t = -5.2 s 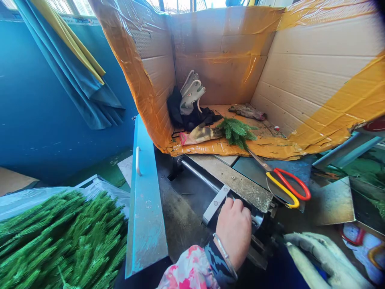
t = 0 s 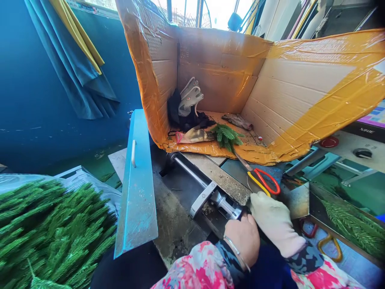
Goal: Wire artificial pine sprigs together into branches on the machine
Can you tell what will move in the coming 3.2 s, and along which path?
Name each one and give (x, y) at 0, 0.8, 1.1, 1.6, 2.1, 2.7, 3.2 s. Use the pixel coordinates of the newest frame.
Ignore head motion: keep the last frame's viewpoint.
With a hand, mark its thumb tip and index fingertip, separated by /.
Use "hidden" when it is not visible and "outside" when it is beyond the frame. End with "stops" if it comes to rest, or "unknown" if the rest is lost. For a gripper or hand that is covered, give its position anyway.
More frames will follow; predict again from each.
left hand: (251, 238)/(252, 225) (246, 196)/(251, 200) (246, 196)/(251, 200) (249, 195)/(252, 200) (246, 196)/(247, 200) (251, 195)/(253, 200) (126, 178)/(118, 175)
right hand: (258, 204)/(255, 207) (342, 146)/(338, 143) (363, 135)/outside (362, 133)/(380, 121) (365, 129)/outside (305, 150)/(313, 140) (269, 192)/(265, 183)

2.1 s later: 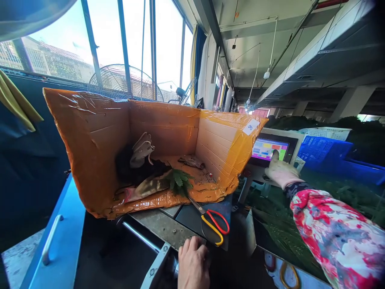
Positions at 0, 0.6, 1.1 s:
blue metal machine cover with handle: (60, 241) (60, 241) (55, 288)
left hand: (206, 257)/(209, 261) (208, 255)/(211, 260) outside
right hand: (264, 167)/(272, 156) (237, 191)/(241, 180) (227, 241)/(223, 230)

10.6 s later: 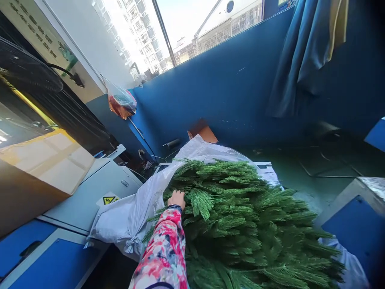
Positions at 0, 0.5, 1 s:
left hand: (190, 197)/(189, 193) (171, 181)/(169, 180) unknown

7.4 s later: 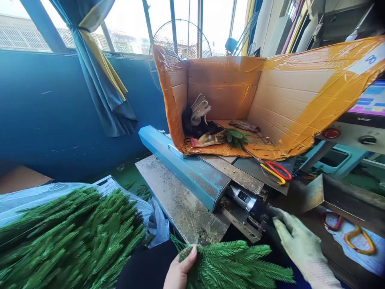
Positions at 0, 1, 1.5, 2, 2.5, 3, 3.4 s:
large bunch of green pine sprigs: (232, 267) outside outside outside (248, 280) (242, 273) (244, 272)
small bunch of green pine sprigs: hidden hidden hidden (281, 254) (292, 249) (303, 245) (293, 241)
left hand: (198, 248)/(199, 247) (202, 262)/(203, 246) (189, 252)/(192, 241) (213, 238)/(214, 242) (226, 232)/(224, 231) (221, 232)/(219, 232) (222, 233)/(222, 232)
right hand: (275, 219)/(271, 210) (206, 282)/(200, 255) (209, 249)/(210, 240) (245, 259)/(222, 243) unknown

